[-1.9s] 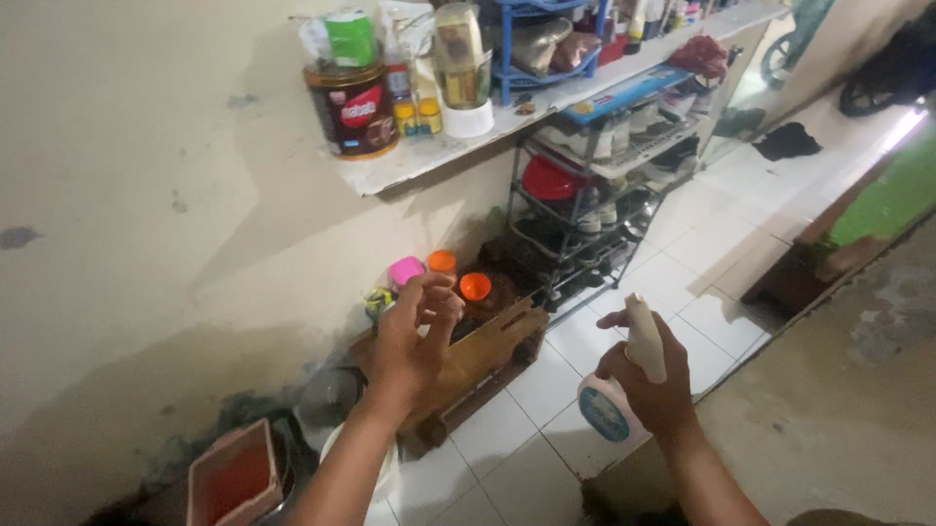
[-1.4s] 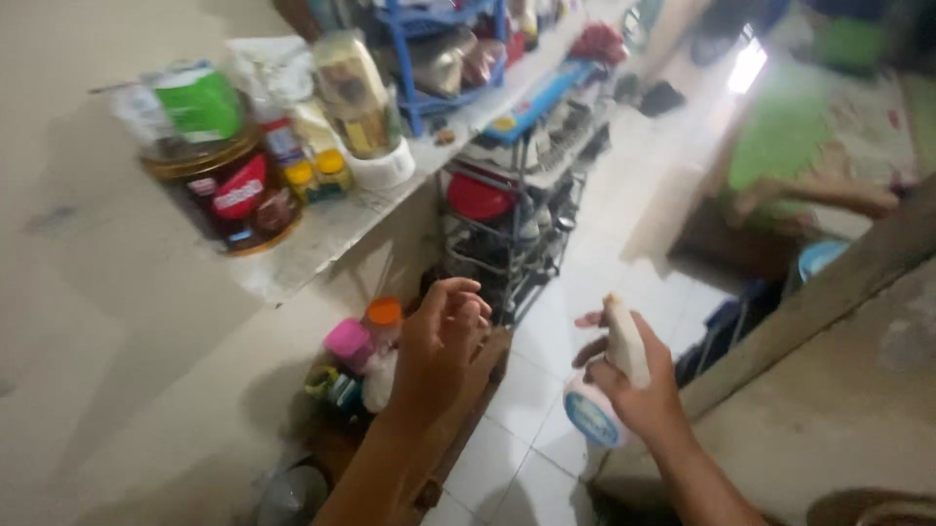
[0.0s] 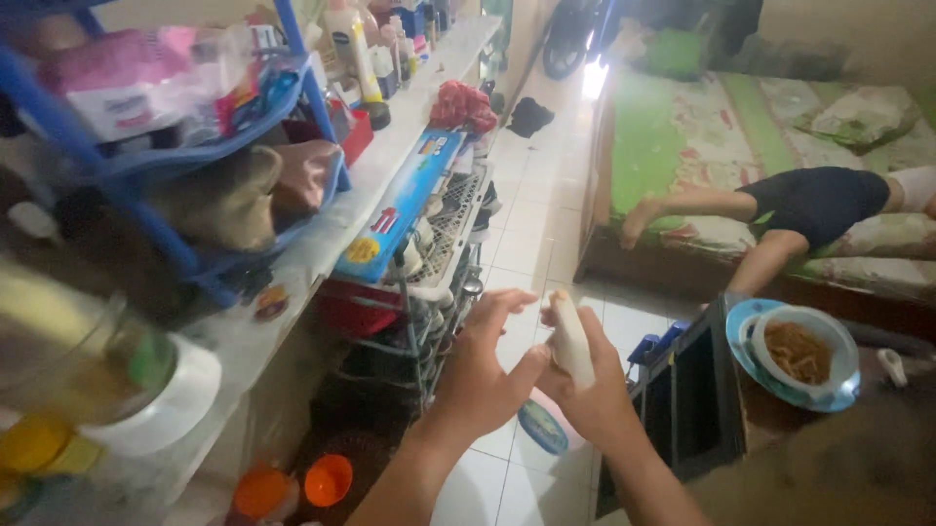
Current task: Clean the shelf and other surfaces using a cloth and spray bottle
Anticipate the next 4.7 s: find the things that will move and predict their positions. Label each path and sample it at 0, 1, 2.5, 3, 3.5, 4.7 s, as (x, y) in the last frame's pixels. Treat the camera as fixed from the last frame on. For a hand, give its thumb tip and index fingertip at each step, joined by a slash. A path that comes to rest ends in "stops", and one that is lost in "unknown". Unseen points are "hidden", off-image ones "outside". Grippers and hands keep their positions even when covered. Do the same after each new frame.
pink spray bottle: (557, 392) (541, 193) (501, 79) (443, 99) (439, 92) (503, 127)
red checkered cloth: (462, 108) (462, 108) (462, 108) (457, 89) (446, 75) (461, 87)
left hand: (531, 352)/(538, 303) (544, 171)/(536, 142) (499, 74)/(478, 53) (460, 88)/(448, 91) (448, 76)/(435, 85) (476, 98)/(468, 103)
right hand: (536, 363)/(549, 311) (521, 196)/(545, 156) (513, 80)/(481, 55) (445, 124)/(422, 109) (440, 100)/(417, 83) (438, 100)/(421, 84)

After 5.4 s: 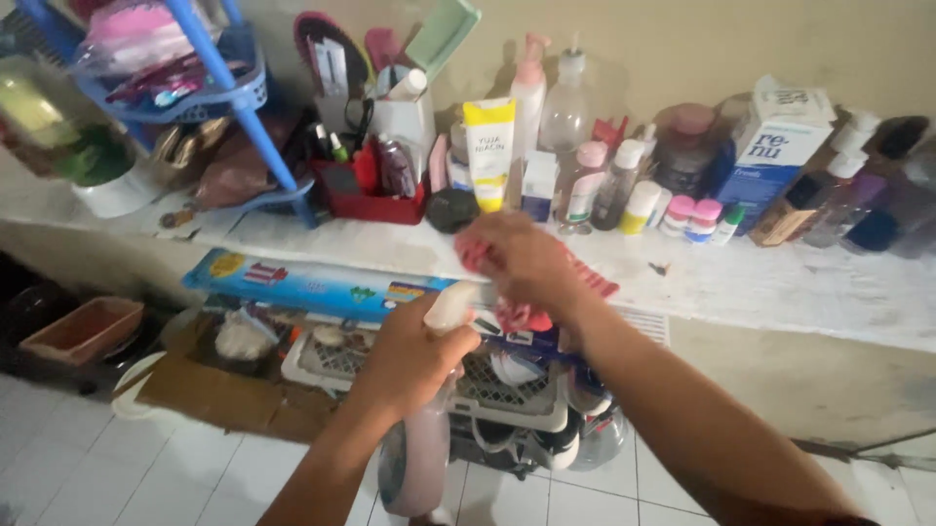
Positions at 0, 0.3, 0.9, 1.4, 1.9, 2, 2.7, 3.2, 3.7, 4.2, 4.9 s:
pink spray bottle: (424, 416) (409, 398) (404, 387) (394, 384) (451, 386) (470, 386) (582, 392) (599, 398) (613, 388) (682, 381) (692, 383)
red checkered cloth: (524, 278) (555, 291) (527, 290) (592, 303) (636, 299) (631, 307) (846, 328) (716, 319) (891, 305) (816, 307) outside
left hand: (472, 335)/(473, 327) (466, 323)/(464, 314) (463, 314)/(473, 301) (454, 315)/(460, 303) (520, 321)/(518, 320) (540, 324)/(530, 325) (656, 338)/(639, 339) (684, 337)/(661, 327) (689, 330)/(680, 330) (759, 323)/(757, 320) (774, 330)/(769, 326)
right hand: (481, 264)/(465, 236) (517, 280)/(498, 265) (507, 266)/(486, 237) (586, 298)/(566, 275) (638, 293)/(605, 260) (603, 287)/(583, 266) (822, 300)/(827, 275) (700, 313)/(690, 284) (838, 341)/(857, 255) (776, 361)/(783, 281) (910, 330)/outside

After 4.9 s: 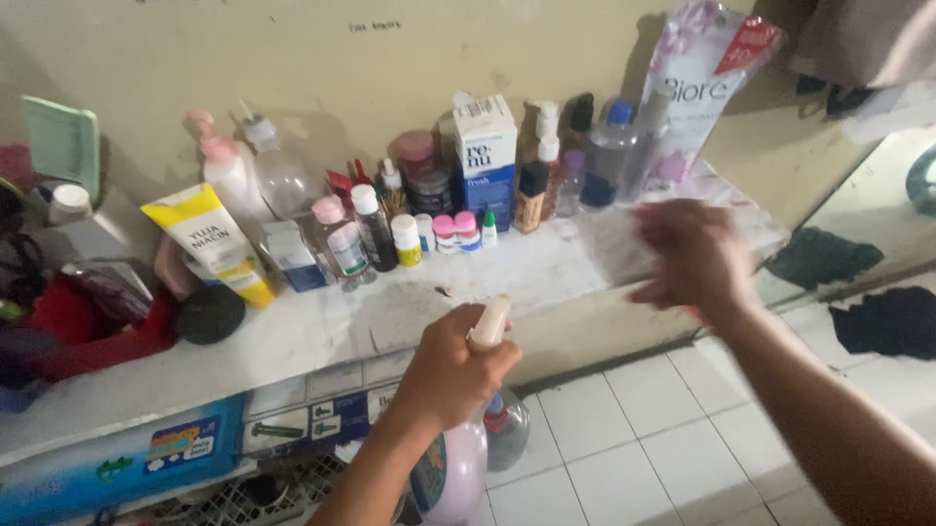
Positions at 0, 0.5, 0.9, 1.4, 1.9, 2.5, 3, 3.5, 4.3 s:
pink spray bottle: (456, 432) (462, 434) (436, 463) outside outside outside outside outside outside
red checkered cloth: (670, 260) (636, 283) (796, 277) (473, 293) (200, 347) (86, 369) outside (78, 447) (236, 418)
left hand: (507, 352)/(509, 343) (516, 355)/(520, 343) (488, 377)/(488, 366) (233, 504)/(236, 454) outside outside/(4, 525) outside outside outside/(9, 493)
right hand: (631, 286)/(639, 221) (607, 332)/(613, 251) (787, 244)/(784, 220) (474, 268)/(459, 232) (210, 327)/(141, 296) (100, 358)/(18, 343) outside (20, 495)/outside (217, 425)/(177, 400)

